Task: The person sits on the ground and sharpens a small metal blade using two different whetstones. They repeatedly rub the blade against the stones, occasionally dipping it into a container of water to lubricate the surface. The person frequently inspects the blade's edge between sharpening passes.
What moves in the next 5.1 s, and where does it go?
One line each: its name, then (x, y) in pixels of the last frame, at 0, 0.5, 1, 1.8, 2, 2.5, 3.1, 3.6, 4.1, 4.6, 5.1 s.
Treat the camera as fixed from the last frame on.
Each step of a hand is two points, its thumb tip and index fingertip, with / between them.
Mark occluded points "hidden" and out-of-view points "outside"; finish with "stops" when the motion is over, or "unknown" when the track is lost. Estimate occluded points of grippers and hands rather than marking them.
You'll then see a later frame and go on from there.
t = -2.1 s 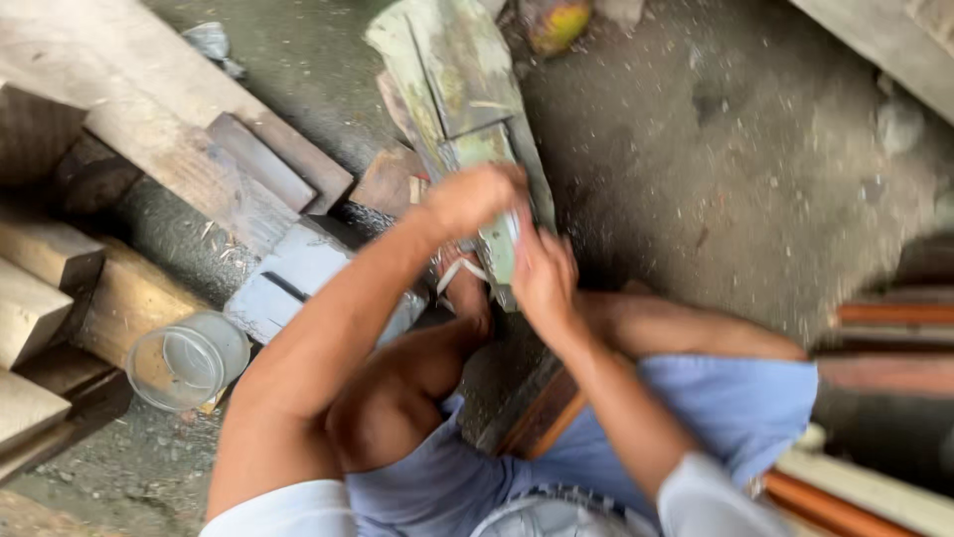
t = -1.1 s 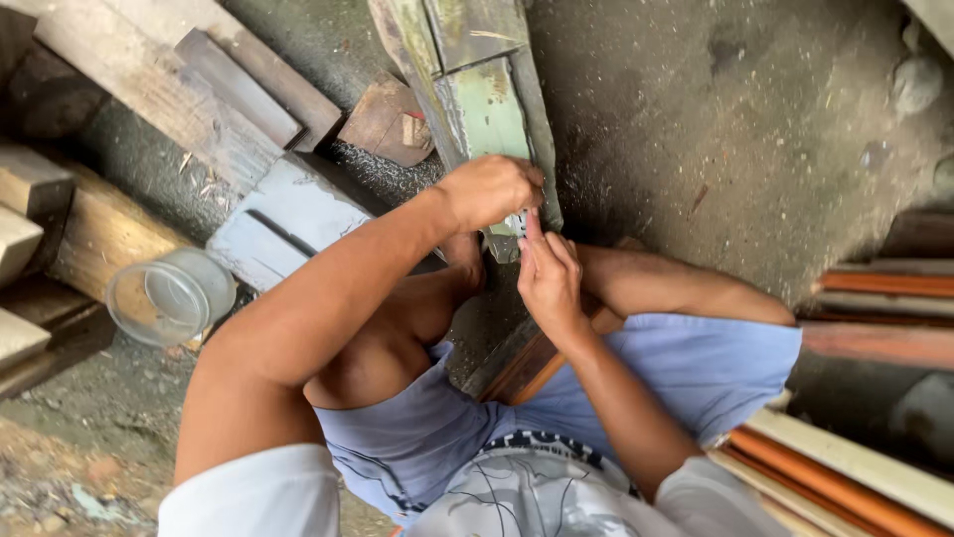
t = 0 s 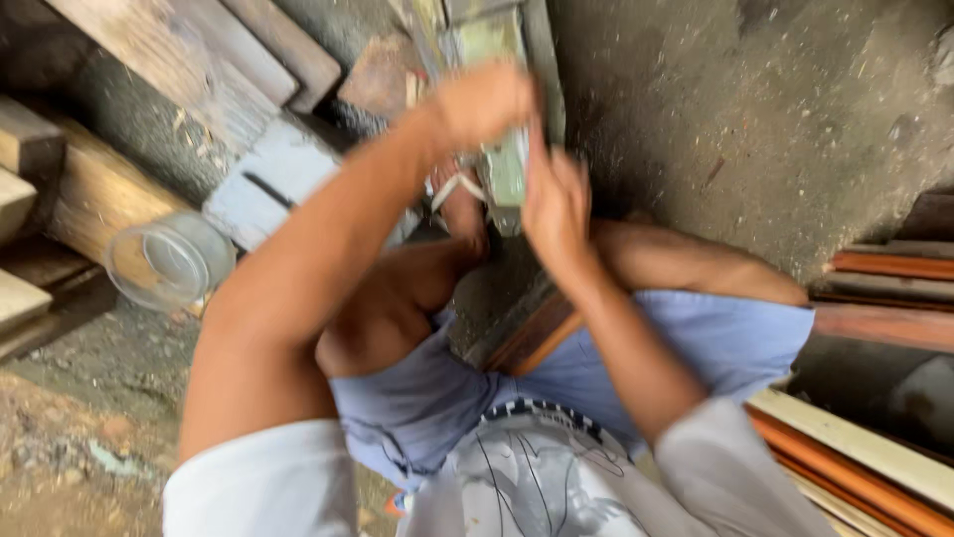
small slotted metal blade: (525, 139) (524, 177) (513, 62) (516, 45) (531, 171) (522, 134) (524, 63) (517, 106) (516, 74) (517, 86) (524, 151)
left hand: (514, 116)/(511, 119) (512, 137)/(523, 141) (515, 115)/(524, 122) (526, 135)/(531, 132) (521, 131)/(529, 130) (513, 123)/(522, 121) (530, 48)/(524, 47) (519, 89)/(530, 86) (516, 80)/(517, 81) (518, 91)/(516, 94) (520, 107)/(526, 113)
right hand: (527, 177)/(531, 131) (523, 172)/(528, 124) (527, 119)/(531, 124) (526, 115)/(535, 65) (532, 172)/(539, 127) (523, 146)/(531, 99) (530, 118)/(538, 70) (524, 137)/(532, 90) (532, 146)/(532, 97) (529, 143)/(534, 97) (527, 168)/(530, 124)

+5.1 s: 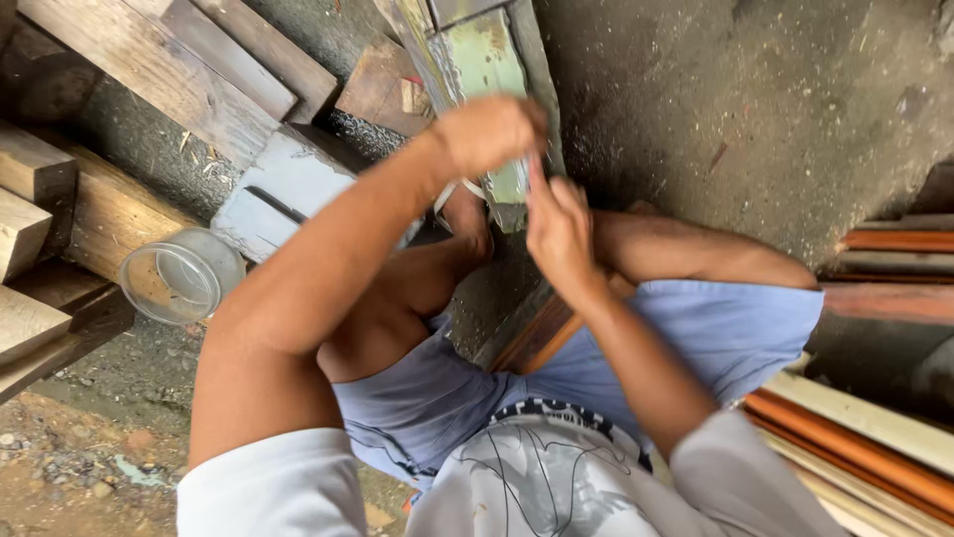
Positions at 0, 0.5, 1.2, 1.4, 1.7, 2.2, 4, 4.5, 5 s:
small slotted metal blade: (525, 169) (523, 182) (525, 167) (505, 138) (521, 185) (510, 144) (493, 131) (553, 148) (547, 207)
right hand: (528, 185)/(530, 143) (527, 185)/(527, 142) (529, 176)/(528, 131) (523, 163)/(520, 118) (519, 171)/(521, 128) (518, 151)/(518, 106) (515, 183)/(512, 177) (547, 205)/(546, 175) (536, 221)/(534, 183)

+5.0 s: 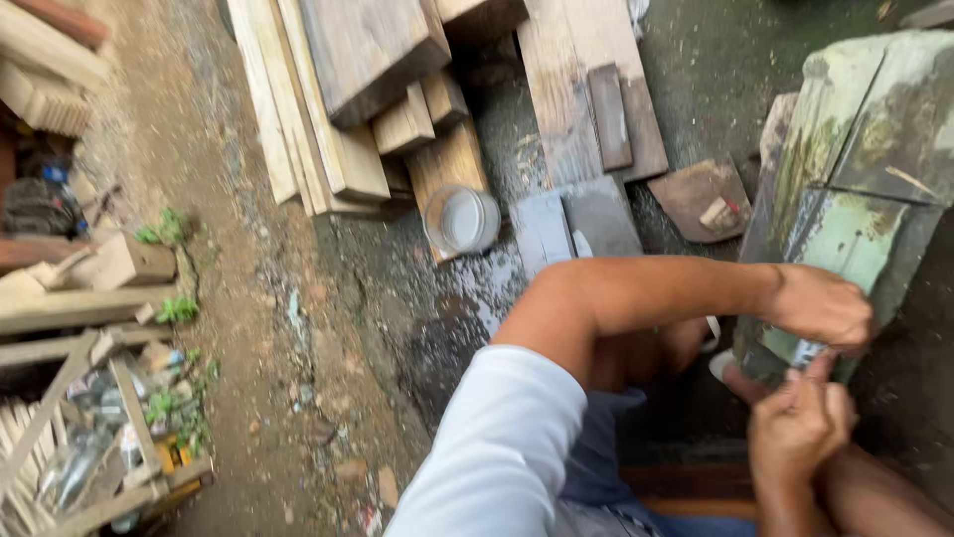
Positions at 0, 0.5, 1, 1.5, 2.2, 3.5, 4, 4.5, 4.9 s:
small slotted metal blade: (806, 354) (815, 329) (871, 262) (859, 236) (744, 438) (521, 242) (511, 245) (501, 238) (485, 241)
left hand: (853, 319)/(843, 306) (844, 306)/(840, 293) (823, 279)/(827, 276) (896, 224)/(890, 217) (709, 419)/(734, 422) (466, 223)/(464, 221) (471, 209)/(481, 217) (470, 236)/(480, 227) (465, 250)/(459, 241)
right hand: (809, 355)/(841, 324) (807, 332)/(825, 309) (838, 302)/(882, 266) (860, 303)/(889, 262) (755, 449)/(725, 428) (524, 237)/(524, 233) (517, 231)/(512, 229) (507, 229)/(505, 224) (510, 239)/(505, 231)

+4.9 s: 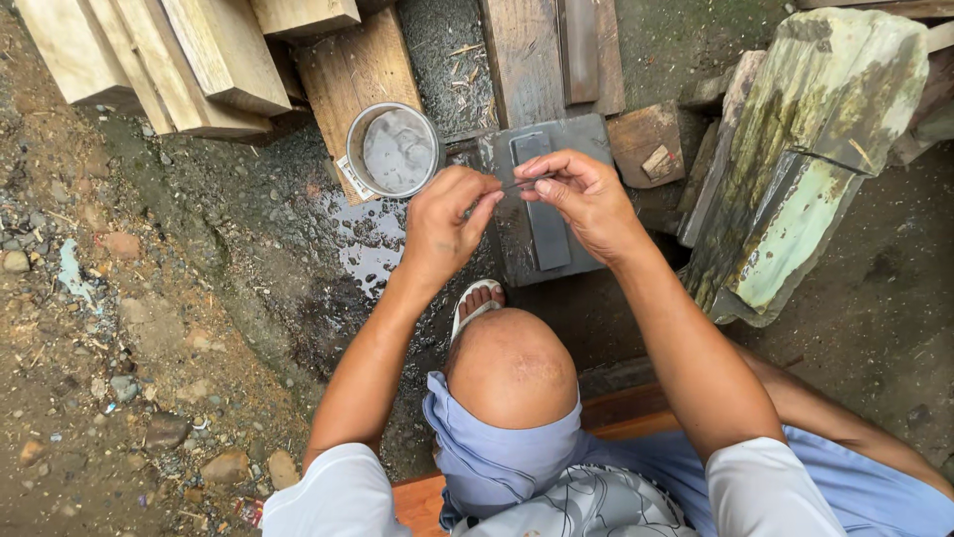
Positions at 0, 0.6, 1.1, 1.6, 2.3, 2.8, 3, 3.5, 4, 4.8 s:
small slotted metal blade: (519, 183) (512, 188) (439, 150) (412, 172) (431, 159) (660, 297) (688, 310) (684, 294) (667, 294) (560, 273)
left hand: (497, 194)/(492, 181) (477, 195)/(471, 166) (417, 150)/(421, 153) (390, 138)/(386, 131) (423, 158)/(420, 150) (630, 277)/(641, 266) (661, 297)/(686, 281) (672, 298)/(708, 265) (648, 307)/(647, 299) (558, 283)/(555, 280)
right hand: (545, 184)/(536, 171) (545, 182)/(539, 171) (546, 194)/(539, 178) (575, 216)/(566, 203) (598, 247)/(584, 233) (667, 294)/(650, 290) (698, 321)/(683, 321) (706, 310)/(692, 303) (695, 310)/(671, 307) (569, 275)/(565, 257)

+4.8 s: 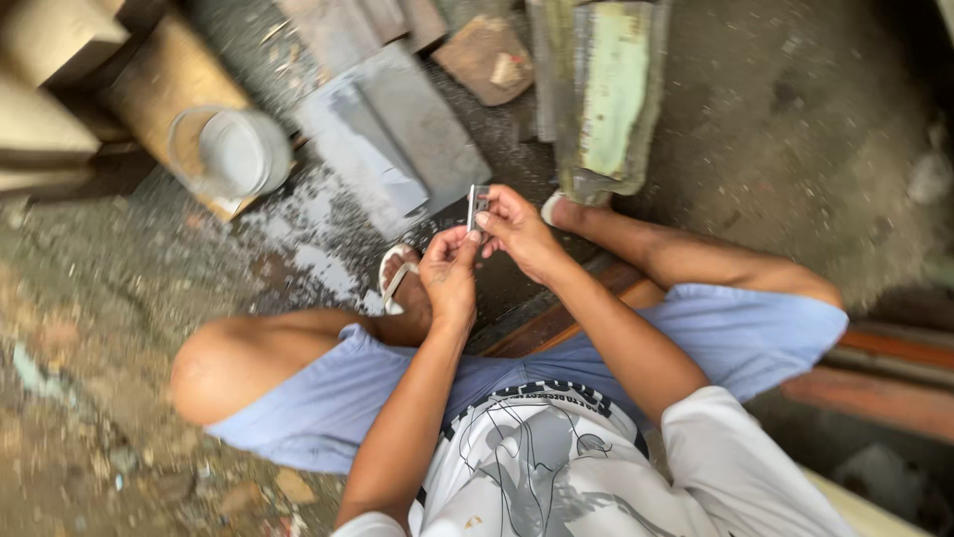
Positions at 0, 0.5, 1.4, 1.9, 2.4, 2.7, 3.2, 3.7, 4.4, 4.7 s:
small slotted metal blade: (477, 210) (464, 160) (443, 129) (457, 162) (448, 121) (469, 160) (463, 159) (504, 173) (505, 183) (483, 183)
left hand: (478, 221)/(476, 219) (474, 203)/(466, 190) (399, 171)/(398, 151) (323, 90)/(324, 70) (375, 87)/(376, 64) (381, 91)/(384, 74) (391, 97)/(395, 86) (484, 182)/(467, 180) (483, 170)/(471, 182) (463, 193)/(467, 179)
right hand: (484, 210)/(479, 193) (472, 169)/(463, 132) (461, 163)/(441, 134) (464, 169)/(444, 138) (472, 167)/(454, 137) (480, 183)/(458, 149) (483, 181)/(471, 150) (522, 163)/(506, 167) (526, 178)/(511, 173) (524, 184)/(498, 185)

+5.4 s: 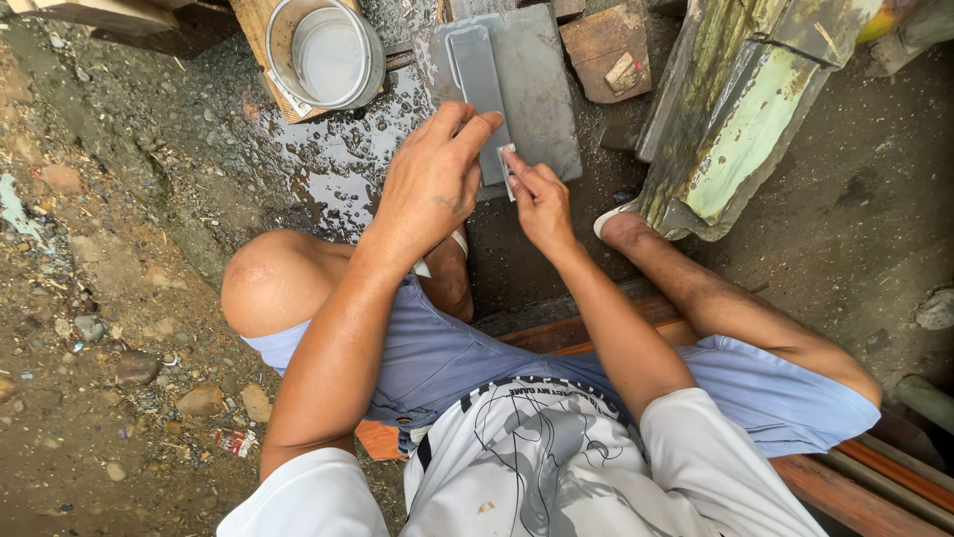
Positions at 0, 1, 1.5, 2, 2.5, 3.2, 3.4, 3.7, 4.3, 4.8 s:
small slotted metal blade: (510, 170) (504, 120) (561, 213) (557, 209) (555, 215) (591, 215) (588, 224) (584, 235) (592, 232) (600, 240)
left hand: (466, 156)/(491, 112) (480, 140)/(498, 94) (523, 209)/(542, 168) (534, 205)/(525, 201) (539, 223)/(551, 200) (558, 237)/(563, 224) (552, 234)/(560, 222) (549, 230)/(556, 224) (557, 231)/(565, 223) (565, 251)/(577, 244)
right hand: (512, 174)/(507, 141) (518, 170)/(502, 141) (568, 202)/(540, 184) (597, 211)/(561, 222) (574, 216)/(553, 211) (596, 230)/(570, 215) (600, 231)/(574, 215) (602, 238)/(576, 218) (604, 246)/(580, 218) (617, 246)/(589, 223)

